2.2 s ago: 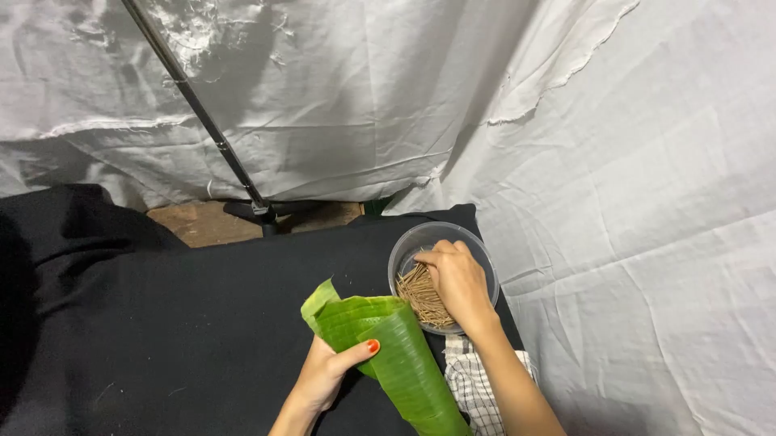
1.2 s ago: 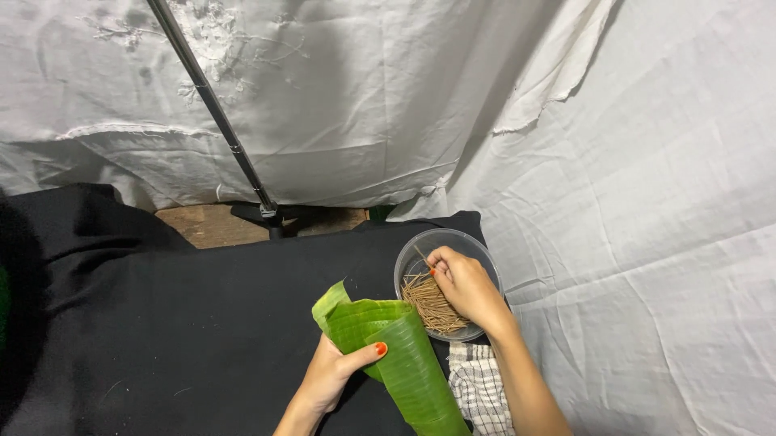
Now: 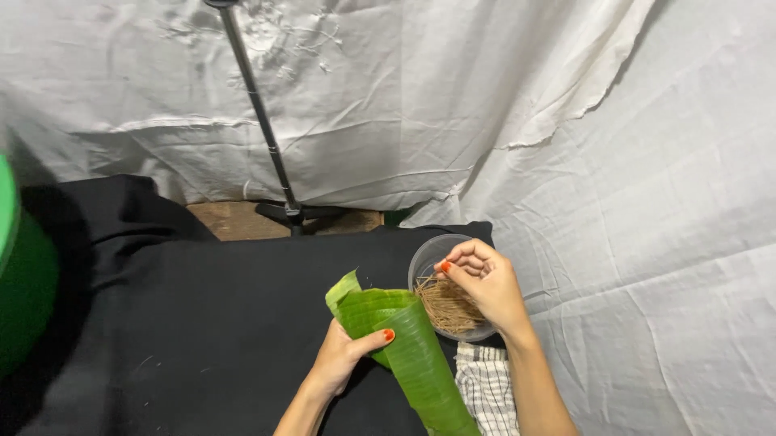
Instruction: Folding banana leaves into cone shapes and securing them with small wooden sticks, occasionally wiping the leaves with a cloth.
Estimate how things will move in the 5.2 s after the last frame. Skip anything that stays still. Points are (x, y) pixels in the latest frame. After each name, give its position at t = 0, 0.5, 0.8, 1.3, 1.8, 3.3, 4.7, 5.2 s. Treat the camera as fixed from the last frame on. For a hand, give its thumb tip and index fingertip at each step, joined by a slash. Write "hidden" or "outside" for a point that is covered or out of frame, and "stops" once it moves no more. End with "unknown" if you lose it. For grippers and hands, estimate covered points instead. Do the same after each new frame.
banana leaf cone: (405, 349) outside outside outside outside outside (414, 312) (408, 295)
small wooden stick: (428, 277) outside outside outside outside hidden hidden hidden
left hand: (392, 331)/(389, 306) outside/(352, 427) outside outside outside outside (440, 362)/(427, 326) (442, 350)/(424, 313)
right hand: (445, 266)/(449, 262) outside outside outside outside outside (413, 382)/(449, 313) (421, 369)/(448, 307)

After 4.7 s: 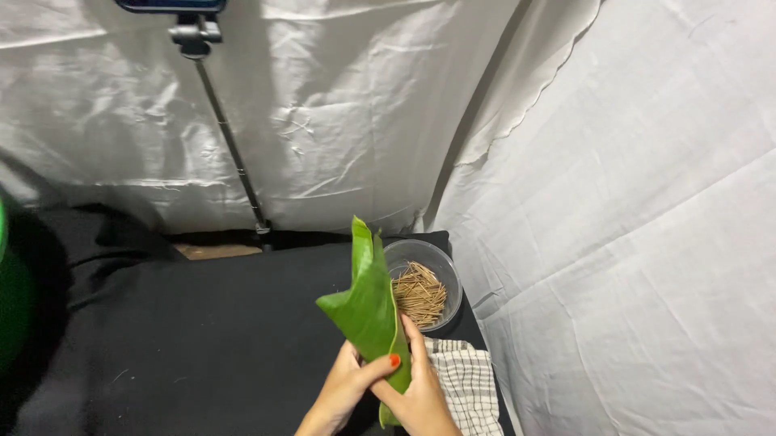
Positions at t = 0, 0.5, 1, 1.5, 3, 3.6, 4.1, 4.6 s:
banana leaf cone: (371, 315) (367, 302) (367, 302) (365, 300) outside outside outside outside
small wooden stick: hidden hidden hidden (410, 269) outside outside outside outside
left hand: (396, 358)/(385, 329) (400, 350)/(384, 319) (393, 353)/(388, 326) (386, 337)/(384, 317) outside outside outside outside
right hand: (369, 376)/(401, 312) (381, 369)/(404, 310) (386, 390)/(400, 313) (419, 267)/(417, 280) outside outside outside outside

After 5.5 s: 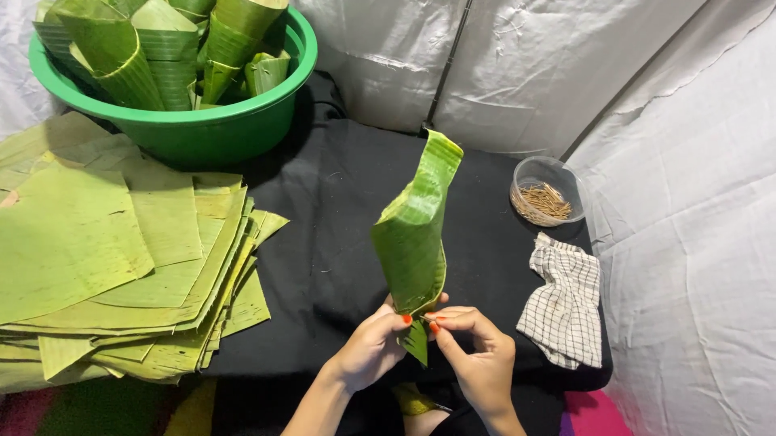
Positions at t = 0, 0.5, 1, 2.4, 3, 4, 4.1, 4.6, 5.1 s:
banana leaf cone: (413, 252) (420, 251) (417, 252) (433, 252) (439, 256) (442, 256) stops
small wooden stick: (423, 317) (428, 320) (433, 322) (428, 320) (431, 326) (437, 320) stops
left hand: (411, 322)/(431, 293) (408, 297)/(437, 294) (426, 340)/(438, 306) (417, 314)/(440, 295) (425, 330)/(443, 298) (424, 326)/(444, 303) (426, 326)/(445, 303) (424, 323)/(445, 299) (431, 327)/(443, 301)
right hand: (433, 327)/(436, 327) (437, 333)/(439, 333) (435, 330)/(438, 337) (436, 332)/(437, 325) (435, 335)/(441, 342) (447, 327)/(441, 327) (448, 326)/(441, 328) (447, 315)/(434, 321) (443, 323)/(436, 331)

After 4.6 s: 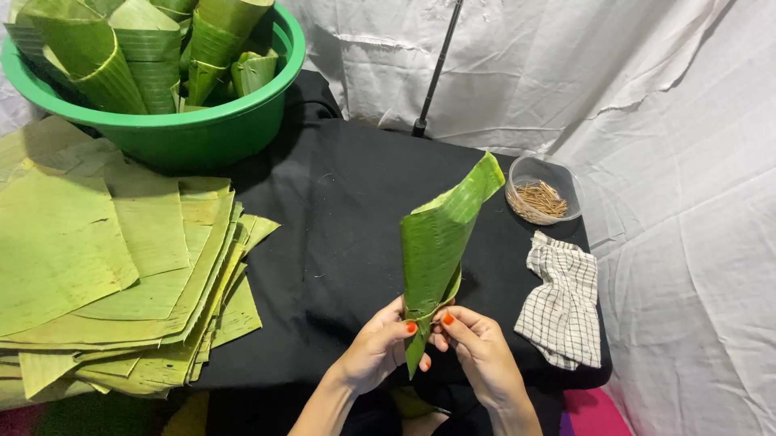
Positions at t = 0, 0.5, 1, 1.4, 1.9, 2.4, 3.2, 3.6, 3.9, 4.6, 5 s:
banana leaf cone: (435, 254) (439, 252) (436, 252) (442, 249) (443, 251) (440, 249) (439, 250) (413, 257) (391, 253) (384, 270) (388, 232)
left hand: (419, 325)/(441, 300) (427, 330)/(438, 302) (429, 328)/(442, 296) (425, 331)/(442, 295) (429, 329)/(440, 297) (431, 327)/(438, 296) (434, 325)/(442, 285) (423, 316)/(427, 281) (421, 319)/(421, 289) (373, 287)/(329, 251) (377, 237)/(375, 224)
right hand: (443, 317)/(430, 323) (439, 325)/(432, 333) (445, 320)/(433, 322) (445, 318)/(437, 317) (449, 316)/(439, 317) (445, 313)/(436, 317) (442, 318)/(437, 319) (442, 319)/(438, 319) (426, 340)/(443, 301) (447, 320)/(449, 302) (471, 269)/(465, 259)

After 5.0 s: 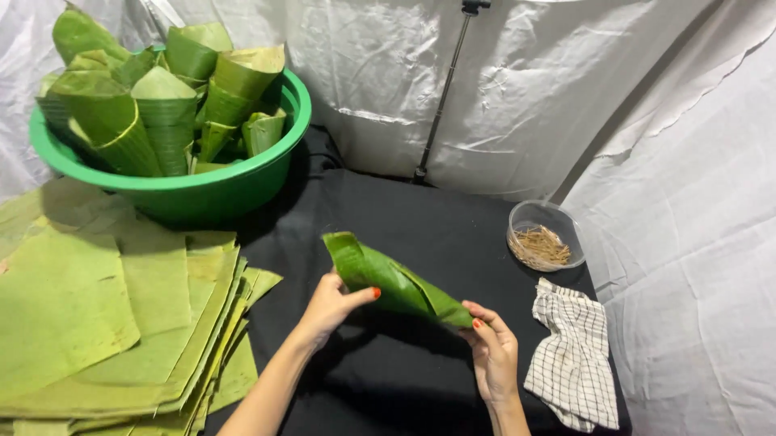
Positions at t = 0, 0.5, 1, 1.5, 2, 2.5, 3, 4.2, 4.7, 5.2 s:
banana leaf cone: (390, 285) (399, 301) (405, 313) (409, 307) (397, 299) (396, 299) (400, 298) (390, 303) (395, 307) (391, 317)
left hand: (379, 292)/(377, 277) (338, 271)/(350, 291) (372, 327)/(359, 332) (375, 322)/(347, 328) (376, 320)/(371, 313) (378, 316)/(378, 318) (376, 318)/(382, 314) (377, 317)/(379, 304) (370, 309)/(334, 312) (374, 312)/(375, 298)
right hand: (476, 321)/(469, 310) (472, 338)/(477, 318) (465, 337)/(480, 342) (460, 337)/(478, 302) (458, 342)/(454, 328) (457, 346)/(458, 353) (451, 359)/(451, 339) (449, 344)/(444, 321) (444, 350)/(446, 333) (437, 351)/(435, 345)

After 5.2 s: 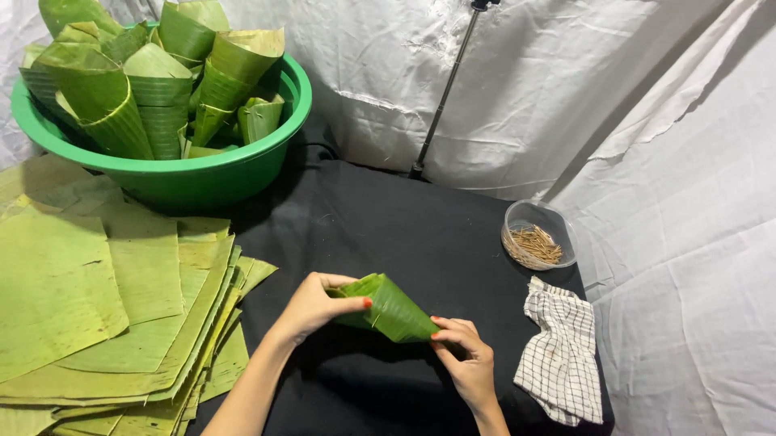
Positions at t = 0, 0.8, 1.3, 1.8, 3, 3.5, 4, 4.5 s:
banana leaf cone: (388, 308) (399, 299) (400, 282) (398, 274) (242, 121) outside outside (64, 25)
left hand: (372, 302)/(374, 289) (373, 306)/(379, 301) (365, 295)/(367, 280) (372, 285)/(312, 240) (240, 175)/(182, 106) outside (32, 11)/outside (88, 69)/(87, 57)
right hand: (432, 342)/(431, 337) (468, 321)/(466, 309) (467, 324)/(468, 311) (461, 336)/(466, 329) (274, 216)/(292, 153) (123, 55)/outside (94, 78)/(91, 16) (119, 120)/(106, 55)

